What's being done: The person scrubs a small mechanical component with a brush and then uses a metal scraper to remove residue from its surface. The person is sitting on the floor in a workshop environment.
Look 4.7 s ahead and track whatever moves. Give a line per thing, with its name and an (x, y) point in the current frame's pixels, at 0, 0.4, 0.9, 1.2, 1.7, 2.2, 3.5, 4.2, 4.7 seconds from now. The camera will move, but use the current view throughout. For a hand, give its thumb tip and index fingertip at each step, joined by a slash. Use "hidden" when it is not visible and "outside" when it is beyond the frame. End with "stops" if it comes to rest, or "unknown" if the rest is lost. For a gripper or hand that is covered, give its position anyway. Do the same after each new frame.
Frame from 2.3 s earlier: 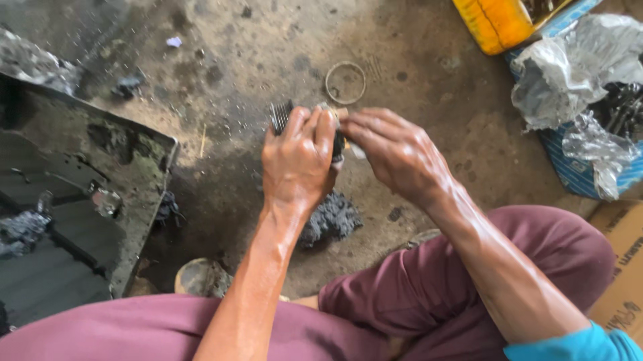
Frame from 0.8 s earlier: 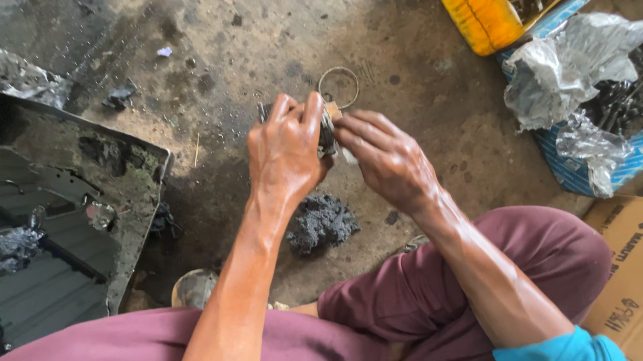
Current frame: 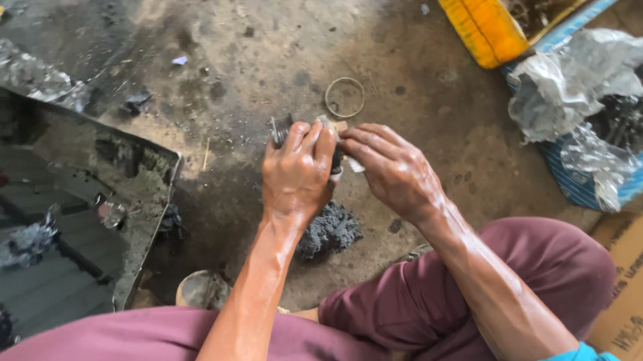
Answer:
water pump with ribbed pulley: (309, 147) (311, 146) (312, 143) (312, 141) (310, 143) (311, 141) (324, 143) (318, 146) (313, 147)
flat metal scraper blade: (354, 162) (395, 111) (350, 101) (347, 100) (354, 109) (349, 102) (359, 110) (351, 103) (351, 105)
left hand: (329, 156)/(326, 129) (347, 182)/(328, 137) (321, 159)/(327, 132) (323, 158)/(327, 133) (326, 160)/(328, 134) (323, 161)/(326, 134) (346, 170)/(325, 121) (335, 175)/(324, 125) (332, 177)/(329, 123)
right hand: (361, 153)/(340, 135) (385, 118)/(392, 107) (340, 100)/(341, 106) (337, 107)/(337, 113) (346, 114)/(352, 114) (341, 110)/(345, 115) (353, 111)/(349, 121) (344, 106)/(345, 120) (345, 115)/(349, 121)

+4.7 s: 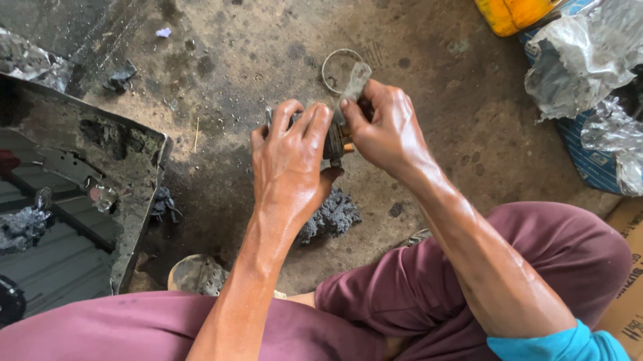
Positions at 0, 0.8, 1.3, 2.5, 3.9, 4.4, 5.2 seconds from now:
flat metal scraper blade: (353, 90) (357, 91) (361, 99) (359, 94) (365, 133) (364, 97) (368, 110)
left hand: (332, 169)/(327, 110) (338, 174)/(334, 120) (318, 162)/(328, 107) (341, 169)/(329, 115) (335, 165)/(324, 114) (340, 170)/(333, 114) (335, 165)/(332, 112)
right hand: (345, 101)/(350, 108) (347, 97)/(346, 108) (352, 108)/(361, 116) (349, 99)/(346, 109) (360, 142)/(366, 152) (355, 103)/(354, 115) (358, 120)/(357, 130)

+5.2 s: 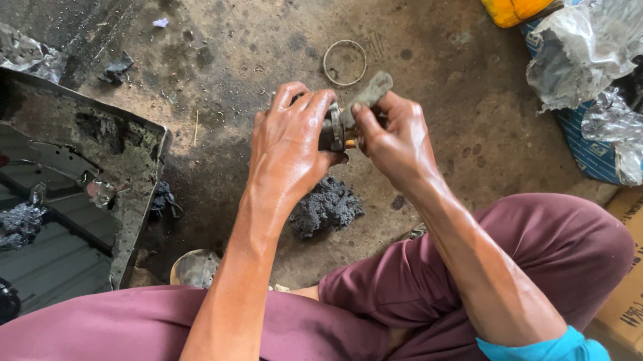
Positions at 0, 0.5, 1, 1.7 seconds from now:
flat metal scraper blade: (367, 98) (382, 91) (367, 115) (362, 113)
left hand: (333, 154)/(330, 99) (341, 149)/(325, 96) (344, 146)/(324, 93) (339, 141)/(321, 94)
right hand: (357, 108)/(355, 118) (367, 99)/(365, 98) (362, 116)/(361, 113) (360, 114)/(364, 117)

